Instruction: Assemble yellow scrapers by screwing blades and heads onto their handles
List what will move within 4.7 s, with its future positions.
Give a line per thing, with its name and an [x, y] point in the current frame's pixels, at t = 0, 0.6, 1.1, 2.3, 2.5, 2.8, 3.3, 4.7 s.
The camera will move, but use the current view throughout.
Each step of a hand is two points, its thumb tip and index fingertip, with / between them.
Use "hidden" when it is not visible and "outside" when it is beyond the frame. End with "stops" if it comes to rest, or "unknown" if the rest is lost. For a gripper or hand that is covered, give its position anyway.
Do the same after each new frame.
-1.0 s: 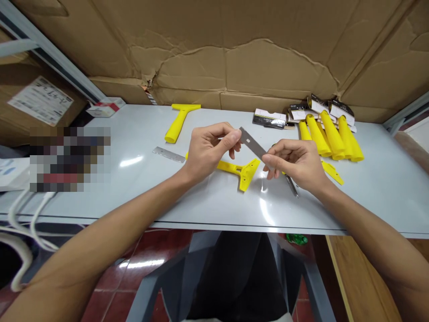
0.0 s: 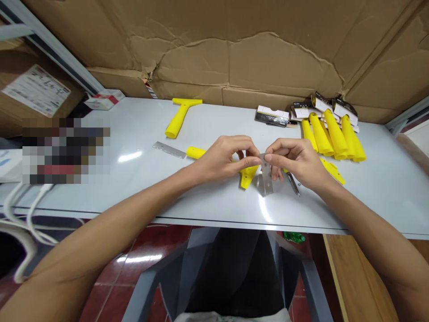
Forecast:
steel scraper blade: [265, 174] [266, 168] [270, 161] [273, 157] [272, 159] [270, 148] [267, 148] [264, 155]
left hand: [265, 165]/[256, 162] [249, 172]/[257, 157] [255, 166]/[265, 156] [254, 166]/[271, 158] [252, 164]/[269, 156] [247, 155]/[268, 147] [246, 155]/[270, 148] [248, 160]/[262, 154]
right hand: [258, 162]/[268, 162] [260, 152]/[273, 154] [262, 144]/[274, 148] [267, 137]/[278, 144] [263, 143]/[275, 143] [261, 160]/[268, 153] [257, 163]/[267, 161] unknown

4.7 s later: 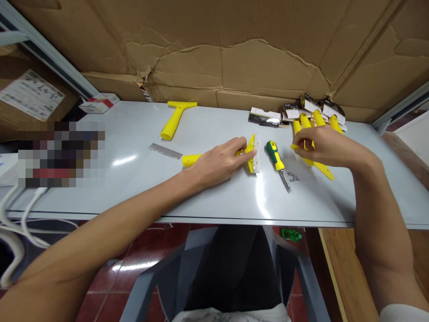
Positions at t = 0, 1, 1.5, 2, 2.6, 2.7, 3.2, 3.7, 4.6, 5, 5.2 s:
steel scraper blade: [257, 154] [256, 140] [254, 141] [257, 145] [256, 143] [256, 143] [261, 144] [265, 145] [253, 141] [254, 144] [256, 147]
yellow clamp plate: hidden [258, 148] [260, 145] [264, 141] [261, 144] [260, 145] [256, 149] [259, 147] [246, 142] [248, 145] [250, 147]
left hand: [242, 159]/[255, 153] [239, 149]/[248, 151] [238, 147]/[249, 145] [242, 152]/[256, 147] [243, 152]/[251, 151] [242, 152]/[250, 152] [242, 154]/[251, 155] [251, 158]/[255, 140] [253, 147]/[247, 137] [253, 148]/[247, 138] [257, 150]/[250, 140]

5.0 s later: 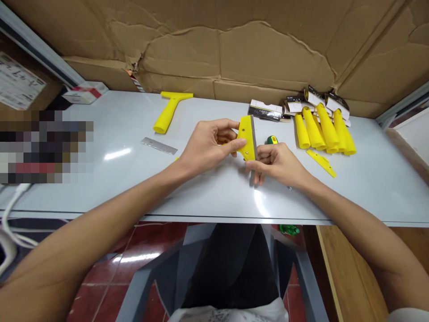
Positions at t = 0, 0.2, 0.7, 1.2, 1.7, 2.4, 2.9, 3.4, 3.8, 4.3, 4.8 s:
steel scraper blade: [254, 139] [257, 141] [252, 133] [252, 135] [252, 147] [256, 149] [265, 160] [266, 162] [266, 160] [264, 157] [250, 135]
yellow scraper handle: [218, 148] [221, 150] [215, 146] [215, 146] [216, 153] [218, 153] [227, 159] [227, 160] [228, 160] [226, 158] [214, 145]
yellow clamp plate: [247, 140] [250, 141] [245, 134] [245, 136] [246, 147] [249, 149] [259, 159] [259, 161] [260, 159] [257, 155] [242, 135]
green and yellow screwdriver: [280, 161] [280, 161] [280, 161] [283, 139] [278, 145] stops
small metal screw: hidden hidden hidden hidden hidden [268, 152] hidden hidden hidden hidden [248, 162]
left hand: [253, 143]/[247, 132] [257, 145]/[250, 134] [254, 137]/[243, 128] [253, 139]/[242, 129] [250, 149]/[243, 139] [251, 152]/[247, 143] [259, 162]/[250, 148] [260, 164]/[252, 151] [263, 163]/[251, 150] [264, 161]/[248, 147] [255, 145]/[239, 131]
right hand: [239, 166]/[253, 169] [237, 166]/[257, 174] [272, 141]/[280, 135] [276, 138]/[269, 122] [276, 146]/[276, 142] [265, 152]/[271, 154] [258, 151]/[264, 150] [250, 148]/[264, 156] [253, 148]/[260, 157] [261, 134]/[269, 156] [263, 135]/[262, 146]

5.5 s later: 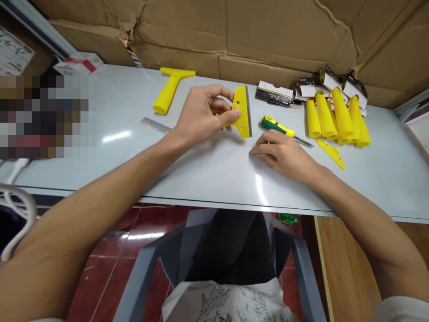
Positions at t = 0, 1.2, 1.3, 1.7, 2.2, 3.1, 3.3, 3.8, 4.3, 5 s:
steel scraper blade: [249, 111] [260, 119] [259, 121] [260, 122] [262, 125] [273, 145] [274, 148] [275, 150] [274, 151] [271, 145]
yellow scraper handle: [209, 122] [219, 127] [219, 129] [221, 130] [222, 132] [233, 143] [234, 145] [234, 145] [234, 146] [233, 142]
yellow clamp plate: [241, 112] [252, 119] [252, 121] [253, 122] [254, 125] [267, 143] [267, 146] [268, 148] [267, 150] [265, 142]
small metal screw: [250, 153] [264, 145] [262, 146] [263, 141] [263, 143] hidden hidden hidden hidden hidden
left hand: [252, 116]/[236, 105] [263, 126]/[247, 114] [263, 125]/[247, 114] [265, 127]/[247, 116] [265, 127]/[248, 116] [271, 148]/[262, 134] [272, 152]/[263, 137] [272, 154]/[262, 137] [271, 153]/[259, 139] [271, 147]/[258, 134]
right hand: [257, 152]/[250, 156] [259, 154]/[265, 147] [258, 154]/[264, 149] [255, 150]/[265, 144] [261, 146]/[264, 149] [274, 134]/[273, 131] [269, 137]/[269, 143] [266, 132]/[269, 146] [259, 136]/[269, 145] [265, 117]/[271, 139]

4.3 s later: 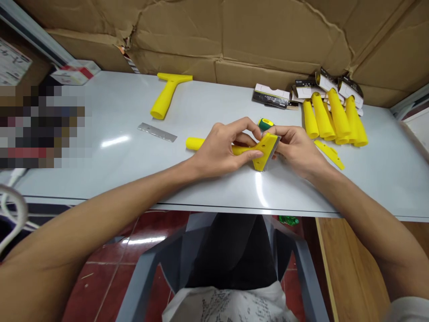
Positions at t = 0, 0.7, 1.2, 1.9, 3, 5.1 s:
steel scraper blade: [271, 153] [268, 147] [261, 135] [257, 139] [260, 162] [263, 140]
yellow scraper handle: [231, 149] [230, 145] [221, 140] [221, 143] [221, 164] [224, 137]
yellow clamp plate: [265, 152] [263, 144] [255, 135] [250, 138] [255, 159] [259, 141]
left hand: [268, 156]/[257, 141] [269, 150]/[256, 136] [261, 144]/[253, 129] [255, 143]/[250, 134] [255, 158]/[255, 154] [253, 144]/[248, 147]
right hand: [255, 139]/[267, 147] [261, 120]/[268, 142] [273, 120]/[280, 137] [280, 157]/[279, 160] [250, 150]/[251, 148] [274, 137]/[267, 120]

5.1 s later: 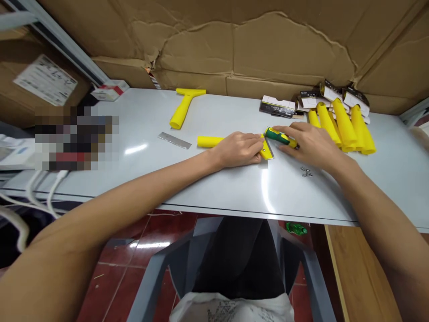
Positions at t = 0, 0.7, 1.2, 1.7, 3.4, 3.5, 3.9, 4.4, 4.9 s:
green and yellow screwdriver: [290, 141] [297, 113] [293, 113] [291, 113] [310, 90] [300, 99] [286, 112] stops
right hand: [280, 144]/[273, 128] [291, 115]/[319, 83] [287, 116]/[317, 80] [288, 126]/[313, 76] [311, 103]/[363, 49] [302, 101]/[330, 55] [292, 113]/[303, 73] [293, 117]/[303, 79] [288, 122]/[298, 77]

